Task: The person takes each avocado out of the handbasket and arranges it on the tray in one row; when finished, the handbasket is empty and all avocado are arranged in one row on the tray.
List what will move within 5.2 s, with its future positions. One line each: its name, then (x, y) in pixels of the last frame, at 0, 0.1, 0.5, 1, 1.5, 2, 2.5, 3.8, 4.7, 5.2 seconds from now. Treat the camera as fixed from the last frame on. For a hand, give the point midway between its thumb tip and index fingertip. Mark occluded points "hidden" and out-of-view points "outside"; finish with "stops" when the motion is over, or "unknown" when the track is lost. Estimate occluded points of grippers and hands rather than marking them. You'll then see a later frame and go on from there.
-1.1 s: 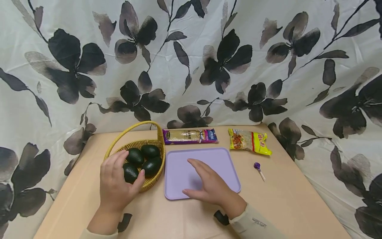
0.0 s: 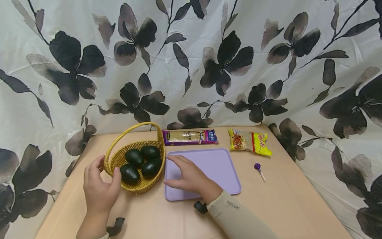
dark green avocado: (151, 167) (151, 167) (151, 167) (151, 167) (151, 167) (151, 167) (149, 170) (144, 165) (149, 157) (157, 155)
left hand: (106, 163) (106, 164) (107, 167) (107, 170) stops
right hand: (163, 169) (162, 169) (158, 167) (153, 165) (146, 165) (140, 166) (143, 172) (135, 167) (142, 158) (151, 156)

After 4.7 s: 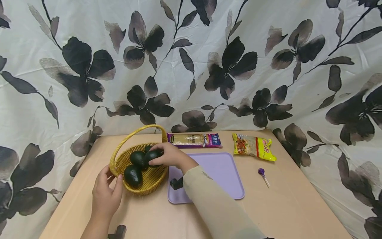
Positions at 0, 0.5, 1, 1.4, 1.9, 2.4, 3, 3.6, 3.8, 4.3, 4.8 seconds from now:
dark green avocado: (154, 158) (162, 156) (172, 157) (177, 161) (181, 164) (179, 173) (177, 174) (175, 175) (176, 175) stops
right hand: (147, 159) (156, 157) (165, 157) (170, 160) (174, 163) (174, 173) (173, 174) (171, 173) (172, 173) (174, 170) (174, 162)

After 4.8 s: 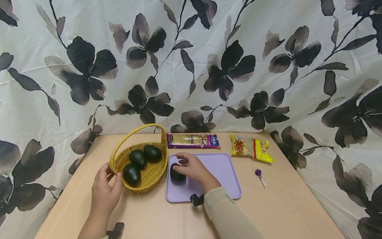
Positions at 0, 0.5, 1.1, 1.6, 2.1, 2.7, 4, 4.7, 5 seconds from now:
dark green avocado: (132, 175) (132, 175) (132, 175) (132, 175) (132, 175) (132, 175) (135, 177) (138, 176) (140, 171)
right hand: (173, 162) (167, 158) (157, 158) (148, 161) (136, 163) (130, 167) (126, 176) (128, 174) (129, 168)

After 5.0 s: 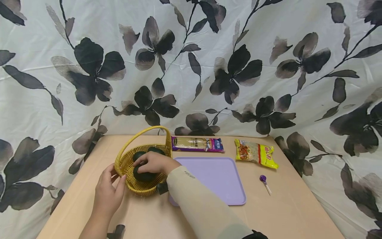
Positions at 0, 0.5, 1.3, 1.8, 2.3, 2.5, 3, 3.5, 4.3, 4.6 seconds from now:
dark green avocado: (144, 173) (148, 165) (160, 157) (170, 155) (182, 155) (187, 157) (194, 164) (196, 169) (195, 177) (193, 177)
right hand: (133, 170) (138, 162) (153, 159) (162, 157) (175, 155) (180, 157) (189, 162) (190, 168) (189, 173) (189, 173)

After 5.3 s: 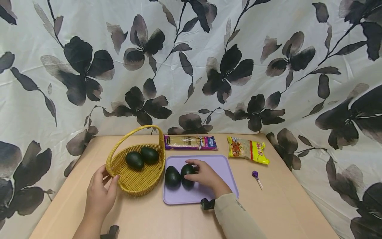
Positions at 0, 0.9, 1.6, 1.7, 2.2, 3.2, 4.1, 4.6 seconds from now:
right hand: (184, 170) (182, 156) (171, 153) (168, 153) (160, 154) (145, 153) (138, 156) (140, 159)

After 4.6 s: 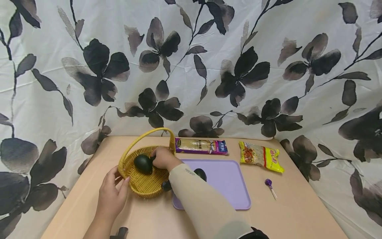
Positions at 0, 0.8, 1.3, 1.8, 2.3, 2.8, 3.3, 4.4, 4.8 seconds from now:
dark green avocado: (155, 159) (153, 163) (153, 160) (159, 156) (166, 154) (176, 155) (185, 156) (212, 168) (214, 170)
right hand: (151, 160) (149, 165) (146, 159) (152, 157) (159, 151) (168, 152) (176, 155) (206, 167) (208, 169)

